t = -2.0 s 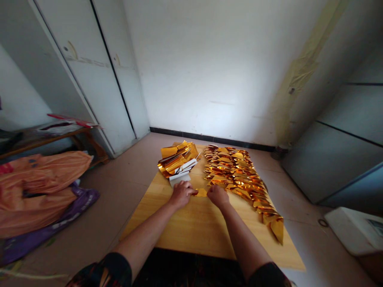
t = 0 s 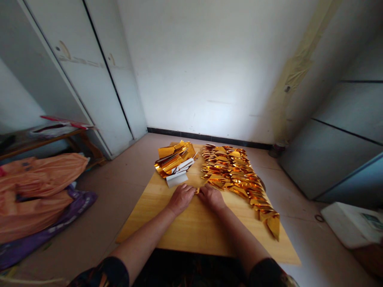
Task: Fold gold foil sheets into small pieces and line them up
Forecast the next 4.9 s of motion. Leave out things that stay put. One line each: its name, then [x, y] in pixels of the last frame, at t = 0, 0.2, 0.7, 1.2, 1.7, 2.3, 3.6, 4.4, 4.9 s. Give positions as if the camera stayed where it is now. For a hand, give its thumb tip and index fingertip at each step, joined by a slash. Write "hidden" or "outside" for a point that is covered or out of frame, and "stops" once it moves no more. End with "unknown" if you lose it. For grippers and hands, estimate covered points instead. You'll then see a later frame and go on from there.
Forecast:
left hand: [194, 192]/[197, 191] [195, 193]/[197, 190] [193, 192]/[197, 191] [193, 192]/[196, 192] [191, 191]/[196, 190] [195, 193]/[197, 190] [203, 192]/[199, 189] [202, 196]/[199, 191] [199, 198]/[199, 188]

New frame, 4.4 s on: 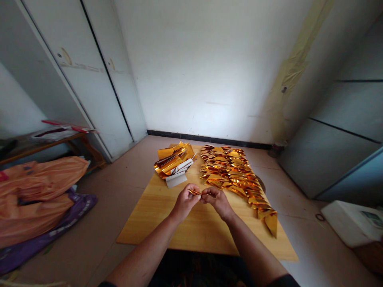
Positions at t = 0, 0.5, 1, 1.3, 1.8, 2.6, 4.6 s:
gold foil sheet: [198, 193] [196, 193] [197, 194] [196, 194] [199, 191] [203, 191] [238, 162]
left hand: [201, 196]/[198, 191] [198, 197]/[197, 188] [197, 197]/[198, 186] [199, 197]/[198, 186] [202, 193]/[199, 183] [199, 197]/[200, 183] [202, 209]/[203, 199]
right hand: [203, 196]/[202, 196] [203, 193]/[201, 198] [204, 191]/[202, 197] [204, 191]/[202, 197] [207, 191]/[208, 189] [206, 195]/[208, 188] [238, 164]/[238, 162]

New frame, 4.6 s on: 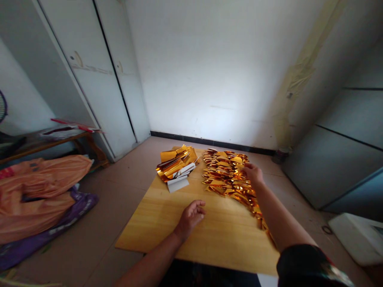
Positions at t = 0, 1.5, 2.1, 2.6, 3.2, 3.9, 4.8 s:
gold foil sheet with white back: hidden [170, 155] [200, 186] [200, 208] [198, 212] [199, 218] [201, 205]
left hand: [204, 216]/[204, 205] [168, 160]/[166, 162] [196, 198]/[197, 194] [195, 201]/[199, 200] [194, 201]/[196, 188] [194, 210]/[200, 209] [193, 208]/[200, 206]
right hand: [241, 170]/[241, 168] [213, 209]/[212, 213] [210, 190]/[210, 186] [205, 198]/[208, 187] [206, 215]/[206, 209] [211, 220]/[205, 215] [209, 212]/[206, 213]

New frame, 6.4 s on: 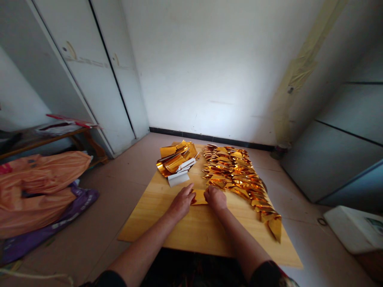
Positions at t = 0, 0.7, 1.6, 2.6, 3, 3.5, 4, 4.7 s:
right hand: [207, 192]/[207, 193] [207, 194]/[207, 194] [200, 203]/[206, 197] [211, 208]/[206, 197] [209, 205]/[207, 204] [208, 197]/[206, 201] [208, 192]/[207, 188] [208, 192]/[208, 188]

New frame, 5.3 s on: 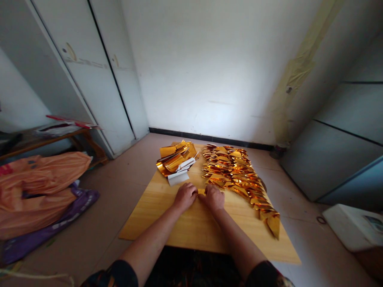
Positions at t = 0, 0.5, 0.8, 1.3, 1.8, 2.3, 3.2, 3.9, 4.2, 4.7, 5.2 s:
left hand: [195, 192]/[197, 194] [191, 193]/[197, 195] [188, 194]/[198, 192] [189, 194]/[198, 189] [189, 194]/[198, 188] [189, 195]/[197, 191] [190, 198]/[198, 189] [193, 200]/[201, 197] [195, 197]/[197, 197] [193, 192]/[195, 195] [193, 192]/[195, 192]
right hand: [201, 194]/[206, 192] [212, 196]/[209, 193] [212, 195]/[208, 188] [211, 194]/[209, 191] [209, 193]/[205, 187] [210, 191]/[206, 192] [212, 196]/[209, 196] [206, 193]/[205, 195] [207, 196]/[206, 198] [209, 191]/[206, 190] [209, 191]/[207, 191]

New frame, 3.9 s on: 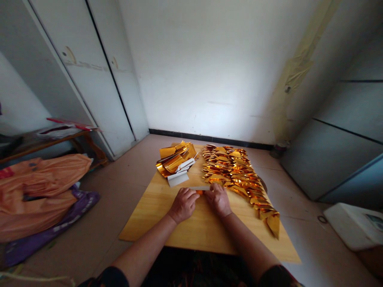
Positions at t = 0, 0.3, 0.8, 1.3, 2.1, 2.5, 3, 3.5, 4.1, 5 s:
left hand: [193, 200]/[200, 197] [195, 198]/[197, 197] [192, 193]/[195, 196] [192, 193]/[194, 192] [196, 193]/[196, 196] [193, 197]/[194, 199] [193, 197]/[196, 199] [195, 198]/[194, 200] [194, 195]/[196, 195] [193, 198]/[195, 185]
right hand: [206, 193]/[205, 195] [207, 196]/[206, 198] [209, 192]/[205, 190] [209, 191]/[206, 191] [207, 191]/[206, 192] [200, 194]/[205, 191] [211, 195]/[208, 194] [214, 190]/[211, 190] [211, 195]/[208, 195] [211, 197]/[209, 191]

